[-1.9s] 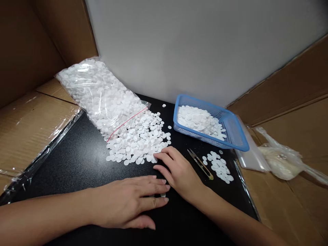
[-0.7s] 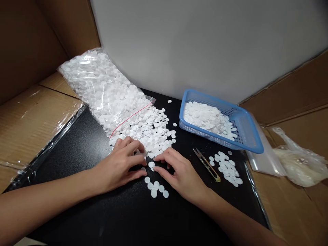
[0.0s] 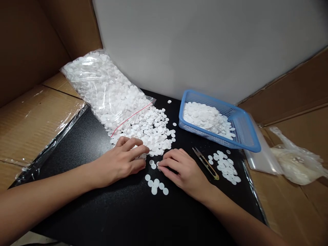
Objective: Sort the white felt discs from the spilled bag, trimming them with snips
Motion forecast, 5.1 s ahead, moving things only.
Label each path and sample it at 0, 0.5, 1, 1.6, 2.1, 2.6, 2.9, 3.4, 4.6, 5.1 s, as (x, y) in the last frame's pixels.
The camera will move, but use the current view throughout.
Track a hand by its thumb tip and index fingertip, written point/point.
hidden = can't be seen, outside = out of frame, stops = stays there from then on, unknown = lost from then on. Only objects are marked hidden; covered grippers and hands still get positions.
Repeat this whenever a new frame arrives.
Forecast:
left hand: (144, 166)/(144, 167) (140, 155)/(141, 155) (145, 161)/(143, 162) (142, 156)/(142, 158) (154, 171)/(150, 166) (147, 161)/(149, 164) (154, 169)/(153, 169) (152, 199)/(165, 180) (149, 164)/(149, 164) (142, 157)/(144, 160)
right hand: (161, 163)/(158, 166) (154, 173)/(149, 174) (157, 163)/(154, 163) (158, 163)/(152, 164) (155, 166)/(151, 165) (157, 165)/(155, 165) (155, 169)/(154, 165) (220, 151)/(219, 158) (168, 157)/(166, 161) (164, 167)/(162, 170)

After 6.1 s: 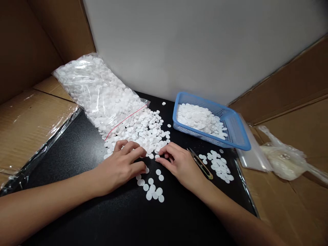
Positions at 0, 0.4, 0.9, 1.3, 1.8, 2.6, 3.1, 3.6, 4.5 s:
left hand: (144, 166)/(145, 168) (146, 163)/(152, 157) (144, 169)/(152, 165) (139, 154)/(144, 156) (142, 168)/(143, 168) (141, 160)/(146, 163) (154, 209)/(168, 174) (155, 192)/(165, 183) (150, 239)/(170, 192)
right hand: (157, 158)/(160, 159) (162, 160)/(164, 166) (163, 158)/(163, 161) (153, 163)/(148, 164) (157, 162)/(154, 164) (172, 159)/(167, 160) (169, 162)/(171, 164) (169, 160)/(166, 155) (214, 156)/(201, 157)

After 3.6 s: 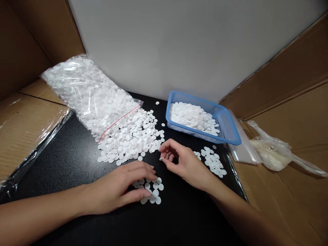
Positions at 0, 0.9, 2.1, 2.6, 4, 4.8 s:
left hand: (150, 193)/(159, 183) (145, 240)/(164, 192) (135, 168)/(141, 168) (127, 171)/(146, 164) (136, 174)/(145, 174) (135, 175)/(145, 176)
right hand: (163, 160)/(160, 155) (207, 154)/(195, 155) (157, 164)/(157, 166) (158, 160)/(148, 162) (159, 157)/(160, 161) (163, 153)/(166, 158)

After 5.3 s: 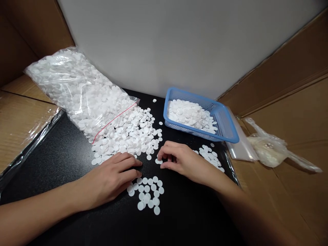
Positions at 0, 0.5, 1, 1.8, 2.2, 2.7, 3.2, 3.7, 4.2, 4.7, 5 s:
metal thread snips: (192, 162) (192, 162) (192, 162) (192, 162) (192, 162) (192, 162) (192, 162) (191, 162) (191, 161) (189, 153) (189, 151)
white felt disc: hidden hidden hidden hidden hidden (132, 167) (133, 167) (134, 165) (138, 165) (138, 173) (137, 174)
left hand: (132, 177)/(141, 179) (130, 170)/(142, 170) (121, 153)/(127, 156) (133, 166)/(133, 162) (131, 164)/(133, 167) (129, 155)/(127, 151) (129, 170)/(131, 173) (131, 164)/(130, 166) (139, 169)/(136, 167) (138, 176)/(140, 171) (136, 176)/(138, 179)
right hand: (162, 163)/(162, 162) (169, 160)/(163, 158) (157, 159)/(153, 160) (146, 168)/(142, 173) (143, 169)/(141, 174) (141, 162)/(139, 163) (152, 162)/(151, 169) (177, 151)/(177, 153) (183, 156)/(192, 158) (186, 150)/(196, 157) (186, 151)/(195, 156)

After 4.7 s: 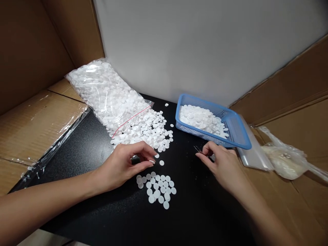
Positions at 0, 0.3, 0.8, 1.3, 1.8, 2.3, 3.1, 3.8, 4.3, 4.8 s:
metal thread snips: (200, 152) (199, 150) (194, 153) (197, 156) (201, 159) (201, 159) (201, 159) hidden hidden hidden
left hand: (153, 163)/(155, 159) (152, 163)/(153, 165) (153, 196)/(160, 203) (142, 156)/(142, 158) (142, 152)/(144, 151) (143, 148)/(142, 151) (150, 156)/(152, 159) (150, 157)/(149, 160) (146, 154)/(145, 158) (168, 165)/(169, 155)
right hand: (197, 149)/(207, 157) (197, 149)/(206, 155) (191, 151)/(195, 155) (180, 153)/(178, 157) (157, 159)/(158, 159) (152, 148)/(153, 148) (164, 161)/(164, 165) (170, 154)/(167, 158) (167, 154)/(165, 158) (166, 155)/(170, 159)

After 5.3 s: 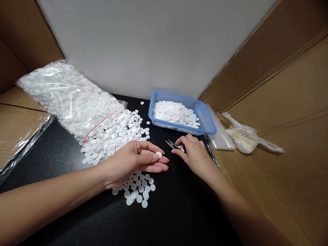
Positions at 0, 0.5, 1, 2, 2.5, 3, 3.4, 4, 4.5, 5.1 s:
metal thread snips: (175, 147) (186, 138) (164, 157) (162, 158) (163, 160) (170, 154) (162, 160) (176, 143) (167, 146) (169, 157)
white felt disc: (159, 155) (157, 155) (157, 155) (158, 158) (158, 161) (157, 159) (157, 160) (157, 162) (131, 189) hidden
left hand: (164, 156)/(161, 155) (161, 155)/(161, 155) (163, 155)/(161, 157) (163, 158)/(163, 161) (163, 161)/(165, 164) (164, 159)/(163, 162) (163, 160)/(163, 162) (161, 163)/(166, 166) (127, 185)/(132, 189) (89, 133)/(79, 153)
right hand: (173, 149)/(176, 147) (183, 140)/(187, 145) (170, 158)/(159, 144) (168, 161)/(160, 148) (170, 162)/(161, 150) (175, 159)/(165, 147) (170, 162)/(159, 150) (176, 146)/(174, 135) (169, 147)/(169, 140) (137, 165)/(135, 169)

